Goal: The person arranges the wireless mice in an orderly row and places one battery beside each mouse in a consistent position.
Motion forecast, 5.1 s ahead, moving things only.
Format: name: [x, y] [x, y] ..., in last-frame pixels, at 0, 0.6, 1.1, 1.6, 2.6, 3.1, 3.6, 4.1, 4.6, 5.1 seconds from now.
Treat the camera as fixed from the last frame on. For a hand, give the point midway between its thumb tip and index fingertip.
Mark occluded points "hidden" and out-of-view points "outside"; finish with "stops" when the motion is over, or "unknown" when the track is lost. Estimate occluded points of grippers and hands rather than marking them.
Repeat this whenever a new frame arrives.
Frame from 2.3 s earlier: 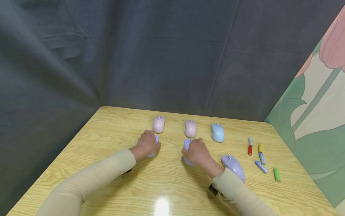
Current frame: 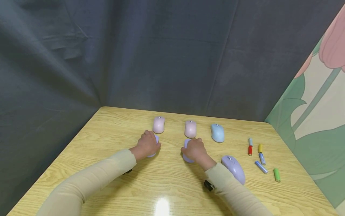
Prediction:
right hand: [191, 150] [191, 150] [190, 150] [190, 150] [203, 142] [216, 141] [226, 148] [231, 155] [229, 160] [229, 161]

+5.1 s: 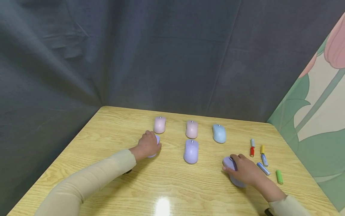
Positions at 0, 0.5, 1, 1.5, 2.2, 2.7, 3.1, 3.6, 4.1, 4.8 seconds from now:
purple wireless mouse: [234, 171] [235, 171] [235, 171] [234, 170] [231, 163] [228, 159] [226, 157] stops
right hand: [231, 162] [231, 163] [231, 163] [231, 162] [231, 153] [229, 151] [227, 150] stops

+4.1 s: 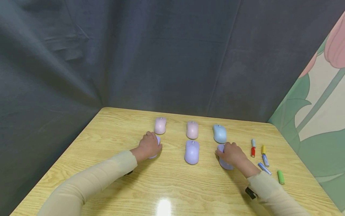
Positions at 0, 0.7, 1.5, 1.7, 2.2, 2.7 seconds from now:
right hand: [226, 151] [226, 151] [225, 150] [225, 150] [227, 147] [238, 144]

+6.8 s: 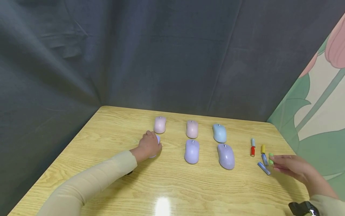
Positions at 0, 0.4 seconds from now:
green battery: [271, 160] [264, 151]
right hand: [274, 161] [268, 152]

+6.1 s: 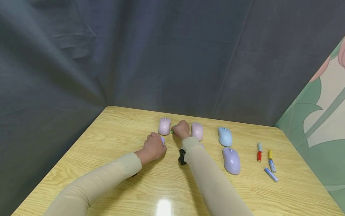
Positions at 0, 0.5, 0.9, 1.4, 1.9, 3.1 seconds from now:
right hand: [178, 130] [177, 129] [177, 129] [177, 129] [178, 129] [193, 116]

